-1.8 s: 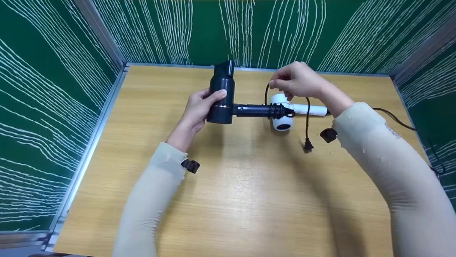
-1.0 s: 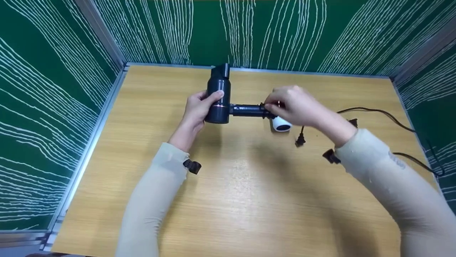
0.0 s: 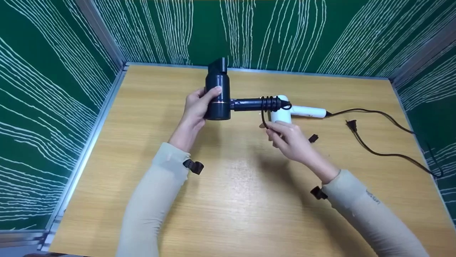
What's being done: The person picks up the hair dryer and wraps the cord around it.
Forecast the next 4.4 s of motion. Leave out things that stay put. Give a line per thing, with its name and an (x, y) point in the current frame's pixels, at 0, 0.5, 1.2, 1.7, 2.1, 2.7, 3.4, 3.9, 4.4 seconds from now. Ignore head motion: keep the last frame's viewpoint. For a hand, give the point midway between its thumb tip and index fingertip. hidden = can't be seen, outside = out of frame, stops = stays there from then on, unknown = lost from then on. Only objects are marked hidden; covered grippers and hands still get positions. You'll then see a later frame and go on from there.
black hair dryer: (222, 96) (220, 95) (219, 95) (222, 96) (226, 100) (227, 104) (224, 102) stops
left hand: (227, 86) (224, 84) (223, 84) (227, 83) (233, 88) (235, 91) (231, 90) stops
right hand: (273, 127) (269, 137) (270, 140) (276, 123) (287, 108) (281, 88) (273, 92) (274, 102) (272, 110)

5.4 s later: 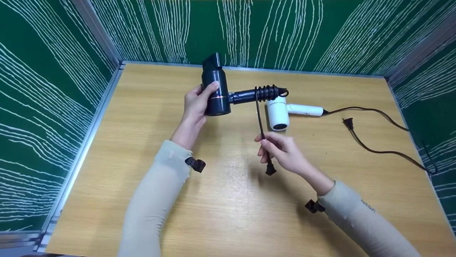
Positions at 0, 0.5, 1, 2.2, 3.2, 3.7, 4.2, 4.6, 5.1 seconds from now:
black hair dryer: (219, 92) (220, 92) (224, 94) (229, 104) (225, 99) stops
left hand: (223, 81) (224, 81) (228, 82) (237, 91) (230, 87) stops
right hand: (267, 142) (268, 146) (270, 137) (279, 91) (271, 105) (266, 117) stops

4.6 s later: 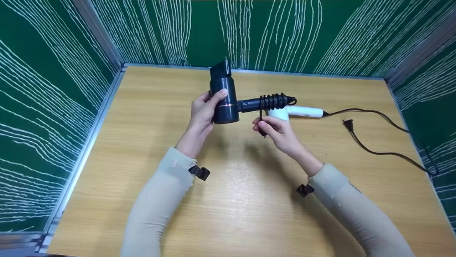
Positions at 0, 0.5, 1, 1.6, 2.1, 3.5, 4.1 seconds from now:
right hand: (266, 122) (265, 122) (266, 119) (268, 117) (269, 112) (270, 103) (267, 99)

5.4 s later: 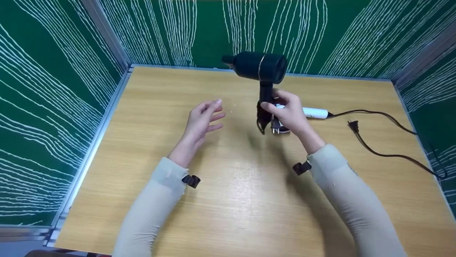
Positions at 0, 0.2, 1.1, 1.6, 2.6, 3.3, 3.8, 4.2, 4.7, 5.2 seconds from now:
black hair dryer: (261, 71) (255, 75) (228, 95) (230, 97) (243, 98) stops
white hair dryer: (283, 118) (283, 118) (283, 118) (283, 118) (283, 118) (283, 118) (295, 110) (297, 111) (312, 103) (326, 114)
left hand: (228, 101) (222, 106) (210, 121) (211, 121) (225, 121) (248, 121) (261, 123) (267, 125) (277, 117) (274, 101)
right hand: (273, 99) (266, 101) (243, 114) (246, 120) (262, 107) (312, 109) (312, 113) (315, 114) (323, 108) (322, 112)

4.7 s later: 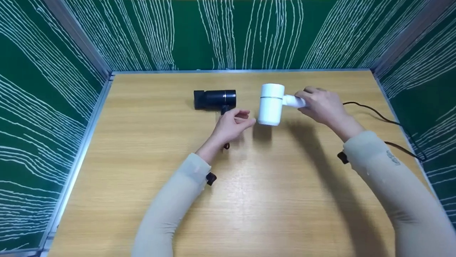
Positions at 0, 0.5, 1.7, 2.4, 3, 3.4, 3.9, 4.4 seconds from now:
white hair dryer: (274, 104) (270, 111) (254, 119) (246, 115) (224, 109) (222, 105) (226, 112) (229, 113)
left hand: (261, 114) (258, 99) (261, 111) (255, 109) (234, 103) (231, 99) (234, 106) (238, 107)
right hand: (306, 102) (304, 106) (289, 113) (284, 110) (312, 104) (327, 113) (326, 102) (313, 80)

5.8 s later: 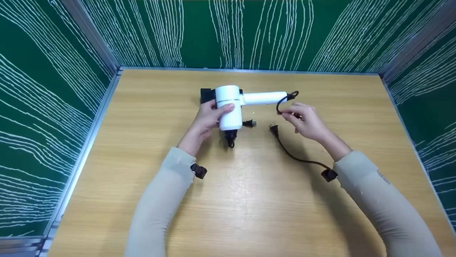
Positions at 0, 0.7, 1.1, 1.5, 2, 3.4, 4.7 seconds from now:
white hair dryer: (232, 106) (234, 112) (235, 115) (232, 111) (228, 106) (226, 99) (225, 99)
left hand: (240, 101) (242, 106) (243, 108) (241, 105) (237, 103) (232, 96) (232, 96)
right hand: (290, 113) (295, 118) (301, 107) (299, 100) (291, 101) (291, 110) (298, 110)

